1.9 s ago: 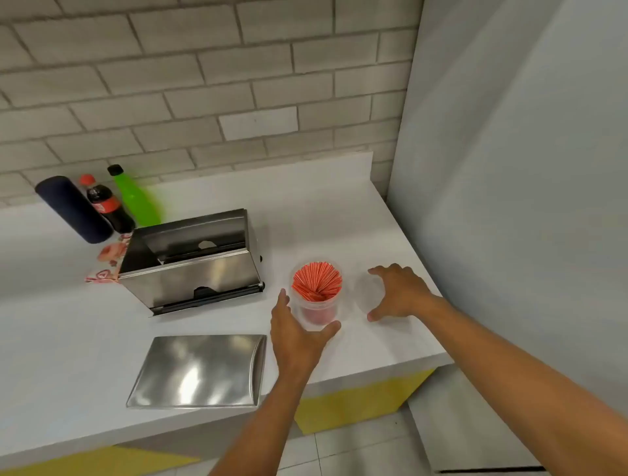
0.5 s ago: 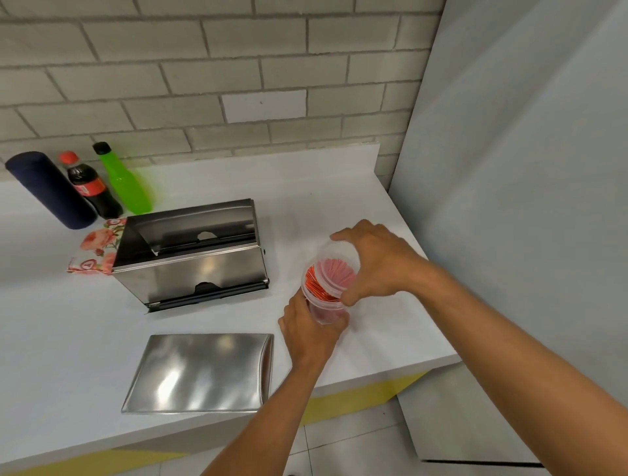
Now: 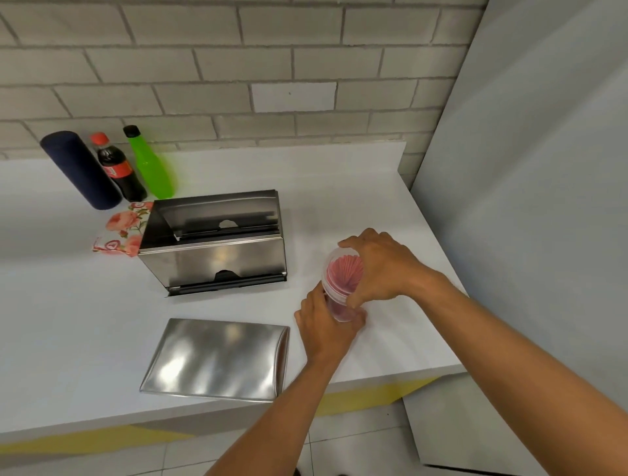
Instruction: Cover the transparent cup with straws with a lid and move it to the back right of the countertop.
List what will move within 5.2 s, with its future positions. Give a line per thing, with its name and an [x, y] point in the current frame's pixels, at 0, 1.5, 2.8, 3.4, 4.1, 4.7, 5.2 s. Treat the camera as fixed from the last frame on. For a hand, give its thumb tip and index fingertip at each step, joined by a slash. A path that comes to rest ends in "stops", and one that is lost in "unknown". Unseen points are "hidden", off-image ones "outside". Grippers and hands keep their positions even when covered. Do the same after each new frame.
right hand: [349, 307]/[340, 242] [340, 309]/[345, 245] [335, 305]/[347, 246] [334, 309]/[346, 245] [342, 308]/[338, 249] [360, 315]/[326, 255] [338, 305]/[333, 252]

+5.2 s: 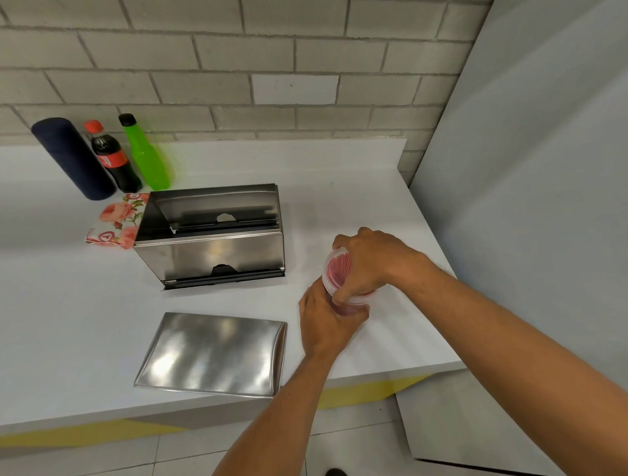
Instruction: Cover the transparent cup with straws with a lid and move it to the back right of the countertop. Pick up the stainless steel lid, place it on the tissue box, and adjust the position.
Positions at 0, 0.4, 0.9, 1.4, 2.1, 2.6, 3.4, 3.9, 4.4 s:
left hand: [369, 310]/[334, 280] [372, 309]/[331, 279] [371, 308]/[332, 281] [374, 308]/[331, 281] [376, 310]/[331, 279] [341, 320]/[305, 286] [141, 378]/[115, 362] [164, 361]/[141, 379] [160, 362]/[143, 391]
right hand: [338, 302]/[333, 248] [368, 312]/[325, 251] [358, 311]/[327, 250] [367, 311]/[330, 249] [366, 311]/[333, 244] [347, 293]/[330, 233] [265, 398]/[273, 329] [252, 406]/[288, 376] [266, 399]/[270, 417]

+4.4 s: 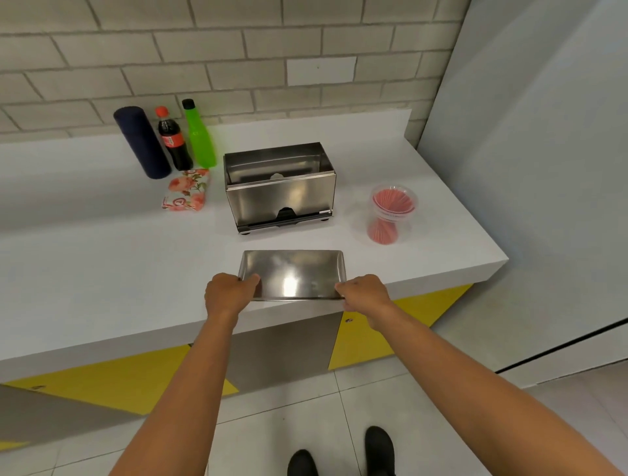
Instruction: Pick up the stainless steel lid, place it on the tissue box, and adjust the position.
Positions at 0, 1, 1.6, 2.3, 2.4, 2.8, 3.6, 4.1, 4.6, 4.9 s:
rectangular stainless steel lid: [292, 274] [291, 267] [290, 267] [284, 234] [283, 221] [283, 178] [279, 163] stops
left hand: [255, 278]/[246, 299] [255, 275]/[241, 289] [241, 274]/[238, 278] [234, 260]/[223, 246] [233, 244]/[219, 230] [237, 190]/[218, 181] [239, 170]/[221, 167] [239, 170]/[224, 168] [237, 171]/[230, 165] [238, 167]/[230, 163]
right hand: [343, 292]/[350, 300] [329, 268]/[338, 272] [335, 276]/[347, 271] [327, 246]/[342, 226] [329, 241]/[341, 210] [333, 206]/[335, 171] [330, 183]/[330, 166] [327, 182]/[329, 168] [324, 177]/[330, 165] [323, 177]/[330, 166]

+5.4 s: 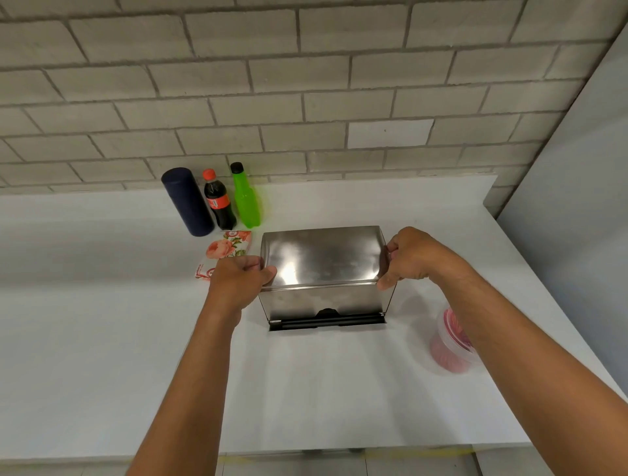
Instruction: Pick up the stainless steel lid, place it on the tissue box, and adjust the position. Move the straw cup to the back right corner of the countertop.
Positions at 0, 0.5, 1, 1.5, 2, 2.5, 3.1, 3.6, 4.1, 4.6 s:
clear plastic cup of red straws: [455, 343] [455, 343] [455, 343] [455, 343] [469, 338] [470, 284] [444, 232] [434, 212] [427, 206] [426, 204]
clear round plastic lid: [461, 327] [461, 327] [461, 327] [461, 327] [476, 327] [474, 272] [446, 220] [436, 200] [430, 193] [429, 192]
left hand: [275, 265]/[266, 267] [275, 266]/[267, 265] [292, 254]/[275, 229] [431, 361]/[420, 316] [464, 363]/[447, 323] [463, 308]/[452, 277] [435, 253]/[429, 232] [431, 228]/[423, 204] [421, 223]/[415, 198] [421, 221]/[411, 200]
right hand: [380, 291]/[392, 274] [381, 291]/[390, 274] [409, 290]/[414, 246] [503, 385]/[530, 334] [468, 373]/[481, 333] [480, 307]/[471, 276] [448, 254]/[446, 230] [440, 235]/[437, 213] [433, 228]/[432, 206] [428, 226]/[431, 208]

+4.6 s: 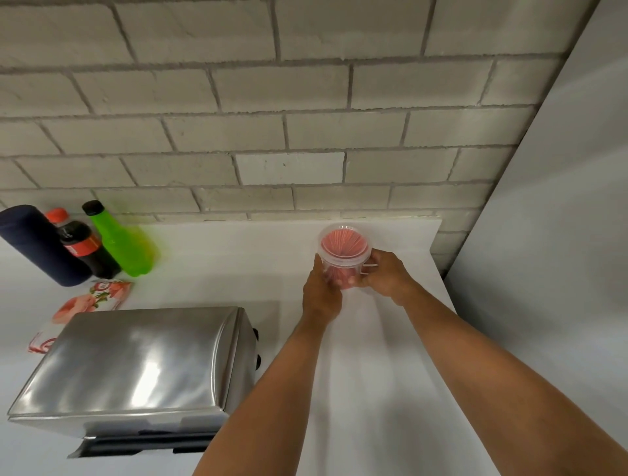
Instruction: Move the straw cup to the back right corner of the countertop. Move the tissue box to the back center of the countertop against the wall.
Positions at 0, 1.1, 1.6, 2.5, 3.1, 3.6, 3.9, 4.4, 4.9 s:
rectangular stainless steel lid: [132, 361] [132, 361] [132, 361] [138, 354] [193, 278] [207, 248] [210, 242] [214, 235] [217, 235]
stainless steel tissue box: [143, 383] [143, 383] [143, 383] [154, 380] [202, 305] [215, 274] [216, 267] [220, 260] [223, 259]
left hand: [337, 279]/[328, 250] outside/[198, 462] outside [70, 403]/[77, 386] [139, 321]/[140, 315] [158, 288]/[154, 290] [161, 281]/[156, 284] [167, 272]/[163, 277] [167, 270]/[165, 272]
right hand: [346, 286]/[357, 258] outside/[258, 385] [151, 475]/[237, 382] [190, 407]/[198, 404] [236, 318]/[248, 310] [246, 286]/[261, 277] [248, 278]/[262, 272] [251, 272]/[264, 265] [253, 270]/[266, 264]

